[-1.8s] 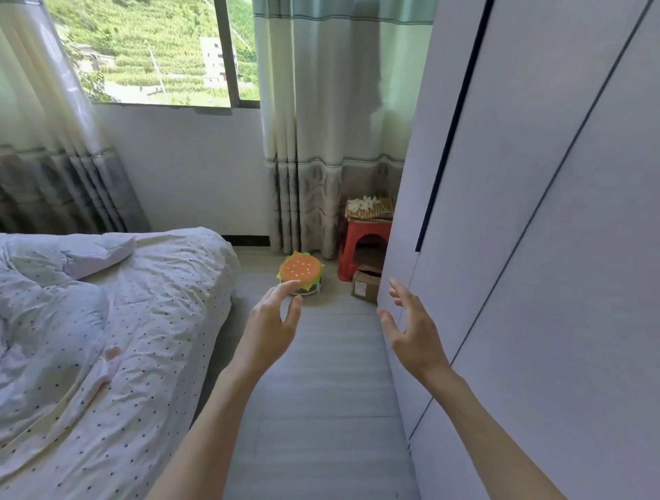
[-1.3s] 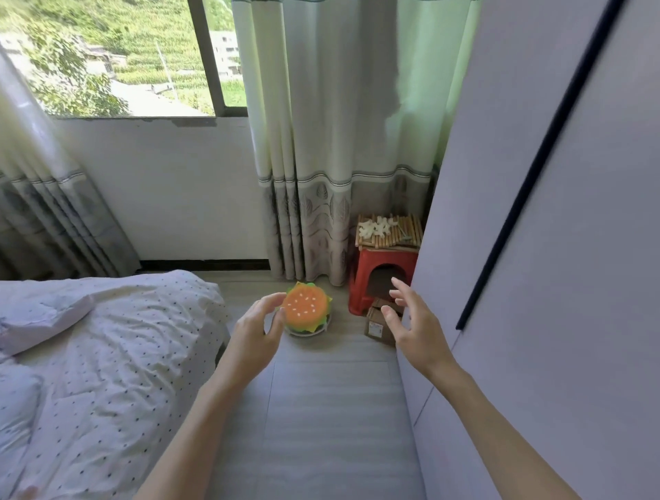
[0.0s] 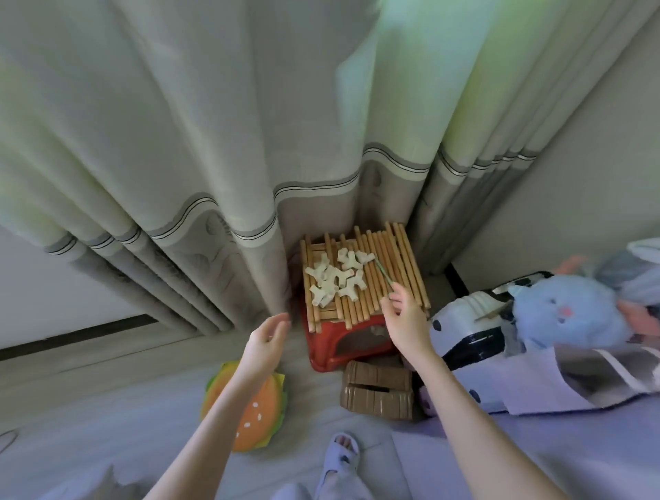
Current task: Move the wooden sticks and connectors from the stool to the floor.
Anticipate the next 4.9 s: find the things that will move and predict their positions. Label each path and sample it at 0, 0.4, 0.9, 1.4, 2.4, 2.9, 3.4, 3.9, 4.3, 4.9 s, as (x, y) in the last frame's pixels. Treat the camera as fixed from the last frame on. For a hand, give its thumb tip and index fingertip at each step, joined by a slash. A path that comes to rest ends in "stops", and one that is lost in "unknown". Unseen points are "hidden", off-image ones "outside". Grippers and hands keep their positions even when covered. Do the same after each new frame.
stacked wooden slatted panels: (363, 280) (363, 280) (360, 280) (357, 282) (315, 377) outside outside outside outside outside
bundle of wooden sticks: (367, 273) (367, 273) (364, 273) (360, 276) (327, 378) outside outside outside outside outside
small teal mallet: (384, 274) (384, 274) (386, 278) (384, 280) (355, 408) outside outside outside outside outside
white plastic connector: (365, 258) (365, 258) (365, 260) (363, 262) (343, 354) (336, 499) outside outside outside outside
white plastic connector: hidden (348, 284) (347, 300) (344, 302) (276, 398) outside outside outside outside outside
white plastic connector: hidden (343, 248) (342, 257) (341, 258) (312, 328) (311, 440) outside outside outside outside
handful of white plastic connectors: hidden (323, 269) (320, 282) (317, 283) (259, 344) (249, 426) outside outside outside outside
handful of white plastic connectors: hidden (349, 266) (350, 277) (347, 279) (301, 368) (278, 488) outside outside outside outside
left hand: (284, 321)/(290, 312) (301, 276)/(302, 279) (300, 271)/(312, 277) (313, 286)/(313, 273) (244, 325)/(256, 333) (251, 390)/(255, 415) outside outside outside outside
right hand: (383, 297)/(390, 280) (410, 261)/(406, 267) (414, 259)/(406, 274) (411, 266)/(401, 278) (415, 406)/(399, 407) outside outside outside outside outside

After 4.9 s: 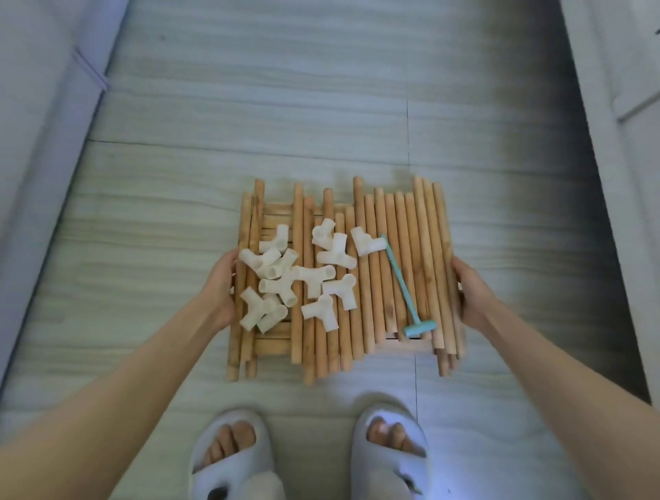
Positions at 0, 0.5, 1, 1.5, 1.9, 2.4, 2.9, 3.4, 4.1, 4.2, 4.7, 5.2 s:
white plastic connector: (321, 311) (328, 303) (322, 425) stops
white plastic connector: (324, 233) (332, 229) (331, 215) (331, 215) (331, 215) (331, 215) (331, 215) (331, 215) (319, 216) (321, 224) (267, 236) (196, 127)
handful of white plastic connectors: (271, 271) (282, 265) (281, 271) (282, 274) (280, 282) (221, 276) (136, 292) (113, 230) stops
handful of white plastic connectors: (331, 274) (338, 269) (327, 269) (323, 272) (322, 272) (312, 269) (190, 271) (174, 267) stops
pair of white plastic connectors: (264, 309) (276, 305) (275, 319) (275, 319) (275, 319) (275, 319) (275, 319) (275, 319) (281, 285) (283, 281) (220, 274) (140, 220)
left hand: (246, 253)/(264, 261) (259, 253)/(259, 255) (315, 302)/(307, 251) (297, 301)/(293, 282) (291, 294)/(286, 279) (216, 264)/(218, 262) (115, 276)/(124, 279) (154, 264)/(139, 243) (282, 319)/(296, 263) (288, 302)/(297, 262) (225, 273)/(221, 261) (139, 242)/(120, 225)
right hand: (449, 258)/(429, 270) (445, 256)/(440, 269) (320, 311)/(320, 252) (312, 295)/(315, 254) (315, 292)/(316, 254) (306, 284)/(310, 259) (143, 264)/(163, 250) (229, 214)/(227, 206) (319, 224)/(310, 206) (321, 224)/(314, 211) (253, 228)/(256, 238) (196, 240)/(204, 225)

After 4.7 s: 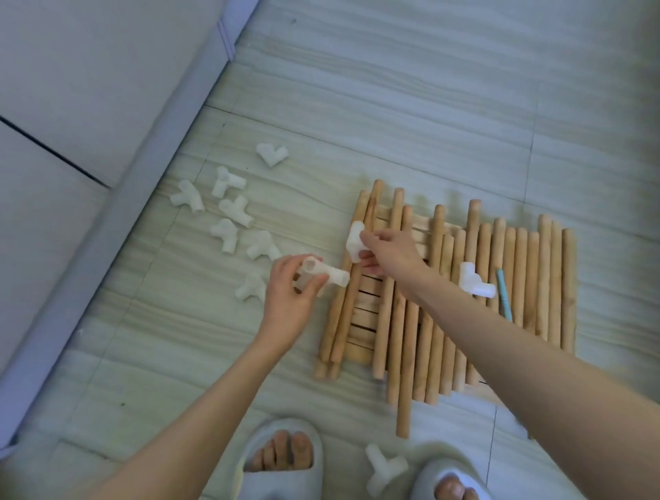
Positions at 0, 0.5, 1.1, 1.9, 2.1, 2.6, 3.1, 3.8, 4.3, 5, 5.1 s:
small teal mallet: (505, 301) (505, 301) (505, 301) (505, 301) (505, 301) (505, 301) (505, 301) (479, 272) (339, 257) (177, 265) (178, 245)
white plastic connector: (475, 282) (475, 282) (475, 282) (475, 282) (475, 282) (475, 282) (475, 282) (475, 282) (442, 272) (286, 256) (271, 228)
white plastic connector: (384, 469) (384, 469) (384, 469) (311, 336) (272, 299) (212, 237) stops
white plastic connector: (357, 241) (314, 114) stops
pair of white plastic connectors: (322, 273) (250, 196) (250, 196) (250, 196) (250, 196) (250, 196) (250, 196) (250, 196) (250, 196) hidden hidden
left hand: (323, 272)/(322, 258) (243, 218)/(226, 195) (326, 386)/(340, 344) (302, 341)/(301, 316) (258, 291)/(269, 286) (258, 244)/(264, 239) (328, 255)/(332, 245) (404, 298)/(434, 251) (308, 282)/(306, 289) (186, 296)/(195, 303) (190, 273)/(200, 280)
right hand: (361, 232)/(358, 243) (302, 231)/(307, 216) (370, 446)/(371, 419) (313, 312)/(326, 316) (293, 287)/(282, 294) (362, 266)/(350, 263) (456, 283)/(450, 278) (499, 291)/(497, 280) (438, 265)/(454, 243) (275, 244)/(291, 243) (266, 224)/(282, 222)

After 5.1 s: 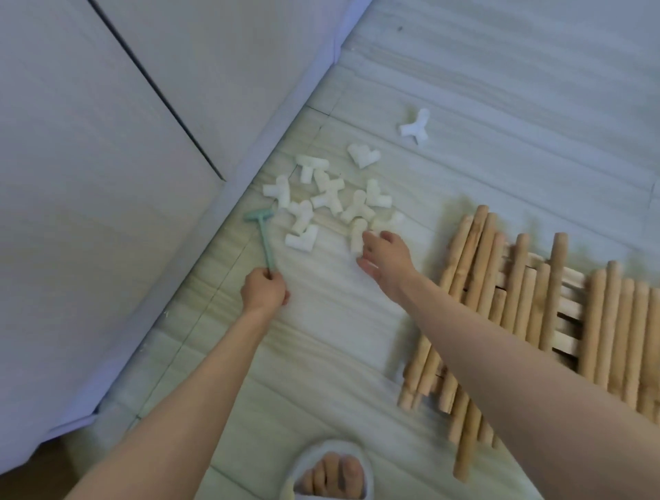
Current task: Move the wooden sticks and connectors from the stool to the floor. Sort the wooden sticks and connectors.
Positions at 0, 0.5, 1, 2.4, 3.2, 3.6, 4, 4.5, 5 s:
bundle of wooden sticks: (538, 332) (538, 332) (538, 332) (519, 347) (524, 353) (466, 215) (336, 212) (362, 241) (368, 242)
small teal mallet: (266, 242) (292, 207) stops
left hand: (274, 272)/(281, 280) (314, 233)/(298, 227) (455, 314)/(456, 290) (520, 341)/(472, 290) (560, 358)/(554, 350) (507, 282)/(494, 250) (365, 266)/(363, 264) (370, 271)/(373, 215) (386, 270)/(372, 216)
right hand: (362, 235)/(372, 234) (389, 218)/(381, 211) (555, 318)/(536, 313) (598, 367)/(615, 372) (548, 385)/(537, 361) (489, 292)/(493, 249) (358, 279)/(365, 246) (362, 281)/(356, 243) (366, 287)/(360, 259)

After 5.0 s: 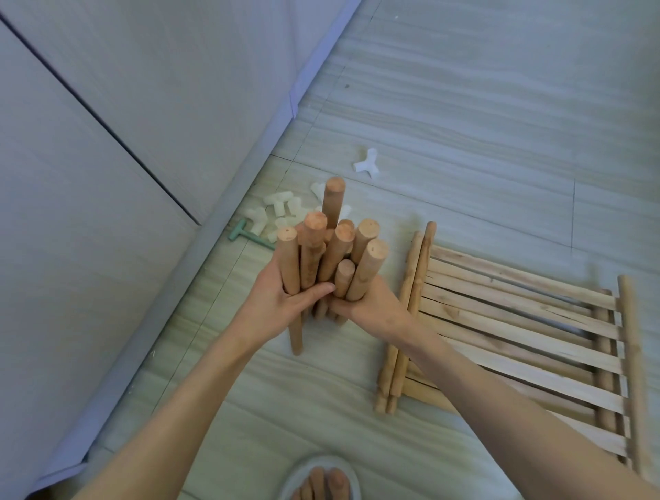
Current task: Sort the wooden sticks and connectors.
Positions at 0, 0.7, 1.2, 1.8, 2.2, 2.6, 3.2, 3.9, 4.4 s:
bundle of wooden sticks: (328, 263) (342, 266) (326, 264) (306, 270) (255, 293) (233, 350) (221, 335) (244, 361) (237, 357)
left hand: (336, 283)/(323, 240) (336, 279)/(319, 219) (348, 253)/(329, 181) (311, 229)/(311, 209) (272, 202)/(274, 191) (263, 254)/(262, 257) (250, 224)/(245, 224) (299, 277)/(281, 263) (276, 360)/(260, 326)
right hand: (329, 302)/(321, 279) (333, 304)/(331, 273) (314, 301)/(324, 249) (303, 298)/(315, 248) (251, 286)/(256, 266) (267, 301)/(248, 307) (283, 299)/(280, 306) (308, 332)/(302, 343) (306, 333)/(300, 340)

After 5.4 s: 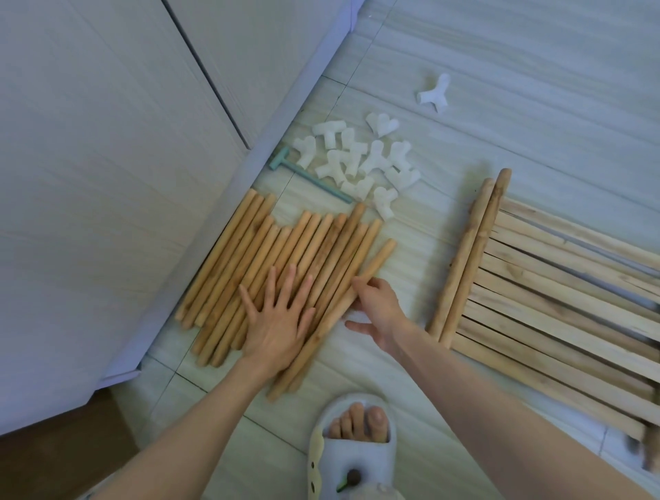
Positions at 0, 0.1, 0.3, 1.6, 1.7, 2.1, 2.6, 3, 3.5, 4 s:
bundle of wooden sticks: (284, 289) (283, 289) (285, 290) (281, 286) (281, 287) (280, 287) (281, 285) (283, 284) (289, 276) (285, 254)
left hand: (311, 305)/(307, 272) (320, 310)/(318, 275) (335, 329)/(336, 293) (200, 325)/(181, 332) (202, 320)/(184, 326) (210, 341)/(190, 344) (236, 352)/(209, 350) (232, 381)/(223, 382) (263, 362)/(279, 350) (276, 344)/(280, 330)
right hand: (354, 277)/(352, 279) (356, 278)/(355, 272) (363, 281)/(353, 269) (348, 292)/(349, 280) (347, 293)/(348, 280) (348, 295)/(354, 279) (348, 298)/(350, 287) (353, 302)/(349, 306) (348, 304)/(340, 307) (388, 305)/(377, 310)

